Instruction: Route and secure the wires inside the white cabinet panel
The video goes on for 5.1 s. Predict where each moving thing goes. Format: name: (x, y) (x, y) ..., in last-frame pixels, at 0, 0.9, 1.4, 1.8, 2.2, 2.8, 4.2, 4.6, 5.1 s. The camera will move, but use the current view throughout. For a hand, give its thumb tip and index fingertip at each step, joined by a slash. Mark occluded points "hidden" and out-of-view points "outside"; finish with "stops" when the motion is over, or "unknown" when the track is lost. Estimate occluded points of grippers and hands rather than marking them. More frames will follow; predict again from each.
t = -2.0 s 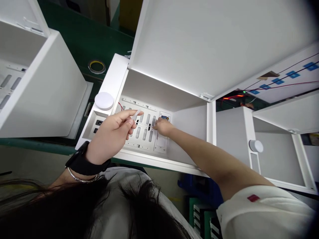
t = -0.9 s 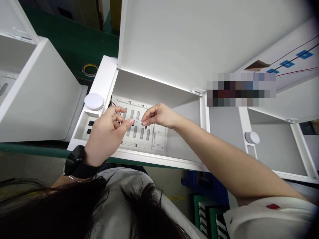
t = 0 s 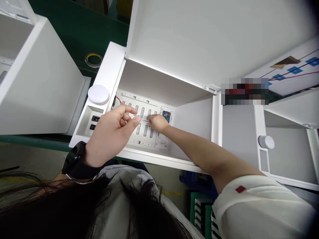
right hand: (151, 121)/(150, 121) (152, 124)/(150, 127) (151, 125)/(151, 128) (151, 125)/(148, 125) (151, 125)/(150, 127) (152, 125)/(149, 126) (155, 126)/(159, 123) stops

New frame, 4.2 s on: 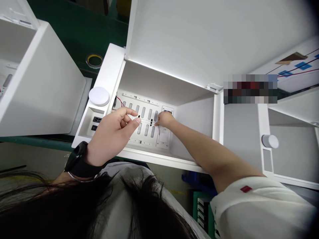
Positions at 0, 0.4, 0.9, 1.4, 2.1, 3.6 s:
right hand: (156, 126)/(160, 123) (156, 126)/(159, 122) (153, 125)/(157, 122) (146, 125)/(155, 121) (149, 123)/(157, 118) (138, 119)/(145, 113)

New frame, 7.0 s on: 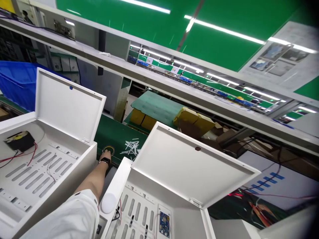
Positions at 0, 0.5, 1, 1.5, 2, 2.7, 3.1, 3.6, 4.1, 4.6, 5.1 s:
tape roll with yellow core: (108, 151) (116, 140) outside outside outside (160, 206) (157, 213) (155, 213) (154, 210) (154, 203) (156, 207)
left hand: (114, 154)/(112, 151) (119, 146)/(117, 144) outside/(148, 238) outside outside (158, 207)/(160, 201) (162, 204)/(159, 199) (165, 204)/(160, 200) (162, 200)/(159, 201) (160, 201)/(155, 200) (161, 205)/(155, 203)

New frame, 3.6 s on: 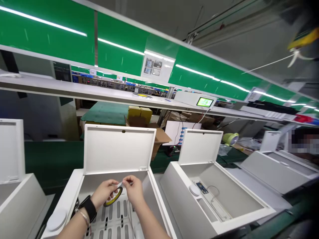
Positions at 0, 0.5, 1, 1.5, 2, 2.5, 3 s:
tape roll with yellow core: (113, 196) (112, 194) (111, 189) (114, 191) (115, 190) (116, 191) (119, 194)
left hand: (120, 184)/(119, 185) (119, 182)/(118, 185) (118, 185)/(115, 188) (119, 187)/(116, 190) (119, 188)/(116, 191) (118, 190)/(119, 191) (116, 194)/(119, 193)
right hand: (125, 181)/(123, 182) (124, 179)/(123, 180) (118, 189)/(114, 187) (119, 190)/(116, 191) (119, 193)/(116, 188) (122, 194)/(118, 191) (121, 197)/(119, 193)

